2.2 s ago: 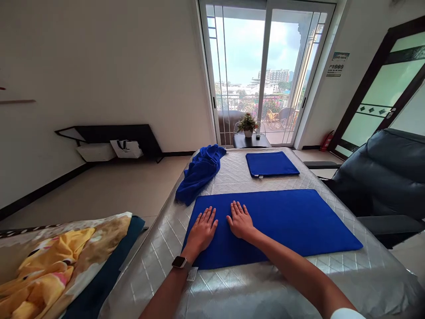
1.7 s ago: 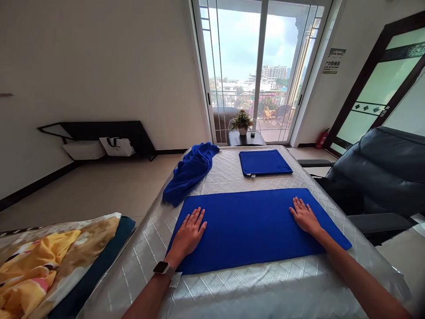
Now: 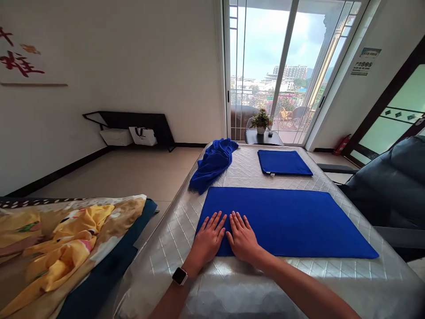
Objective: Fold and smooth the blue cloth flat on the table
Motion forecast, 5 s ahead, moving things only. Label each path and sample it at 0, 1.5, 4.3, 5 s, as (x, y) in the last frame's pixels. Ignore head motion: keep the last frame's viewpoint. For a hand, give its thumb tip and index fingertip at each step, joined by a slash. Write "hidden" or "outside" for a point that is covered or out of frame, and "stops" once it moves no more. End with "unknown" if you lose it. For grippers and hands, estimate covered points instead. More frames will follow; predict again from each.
blue cloth with white tag: (276, 219) (276, 219) (257, 212) (240, 228)
left hand: (224, 230)/(228, 216) (213, 228)/(215, 214) (271, 229)/(280, 231) (208, 260)/(215, 259)
right hand: (226, 232)/(229, 216) (338, 231)/(341, 220) unknown

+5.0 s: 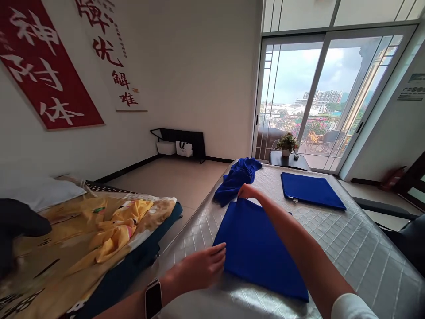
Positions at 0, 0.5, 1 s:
left hand: (222, 269)/(228, 272) (204, 262)/(208, 265) (209, 255)/(211, 250)
right hand: (235, 197)/(237, 196) (226, 204)/(225, 203) unknown

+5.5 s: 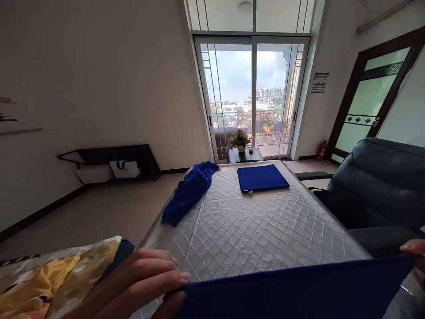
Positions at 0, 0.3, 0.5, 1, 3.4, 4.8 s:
blue cloth with white tag: hidden (328, 255) (287, 237) (241, 244) hidden (236, 233)

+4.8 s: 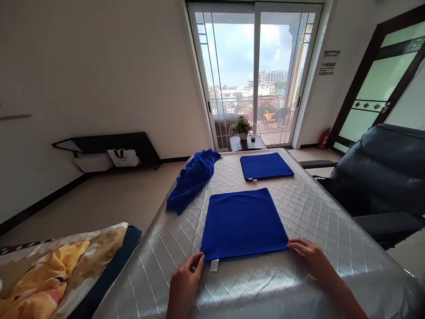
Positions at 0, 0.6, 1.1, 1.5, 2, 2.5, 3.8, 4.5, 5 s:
left hand: (204, 256)/(205, 257) (200, 263)/(203, 262) (201, 266)/(203, 264) (225, 248)/(230, 243) (270, 251)/(269, 232) (253, 261)/(258, 253) (245, 265)/(249, 270) (253, 258)/(254, 265) (261, 202)/(258, 194)
right hand: (293, 249)/(285, 248) (293, 254)/(285, 253) (293, 255)/(286, 255) (278, 236)/(273, 234) (269, 238)/(269, 223) (268, 238)/(270, 222) (270, 253)/(271, 257) (258, 201)/(260, 193) (261, 202)/(259, 193)

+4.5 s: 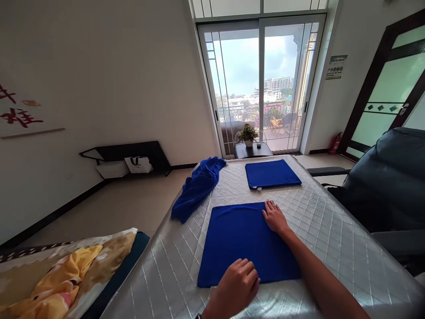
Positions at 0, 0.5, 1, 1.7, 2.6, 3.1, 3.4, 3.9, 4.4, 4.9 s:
left hand: (256, 275)/(257, 283) (266, 212)/(263, 203) (236, 215)/(228, 206) (229, 214)/(221, 206) stops

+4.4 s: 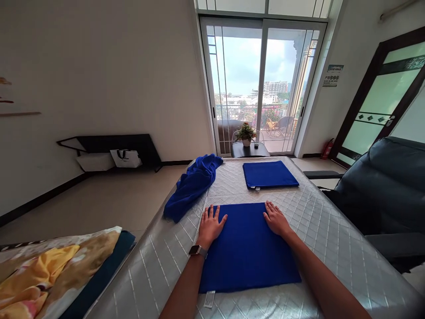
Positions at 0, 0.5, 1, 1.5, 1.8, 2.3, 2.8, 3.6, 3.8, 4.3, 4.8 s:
left hand: (226, 216)/(218, 205) (226, 215)/(218, 205) (225, 215)/(215, 206) (224, 215)/(214, 206) (252, 218)/(246, 207) (262, 213)/(257, 204) (225, 216)/(216, 207) (223, 217)/(214, 208) (223, 217)/(214, 208) (223, 216)/(213, 207) (231, 210)/(220, 204)

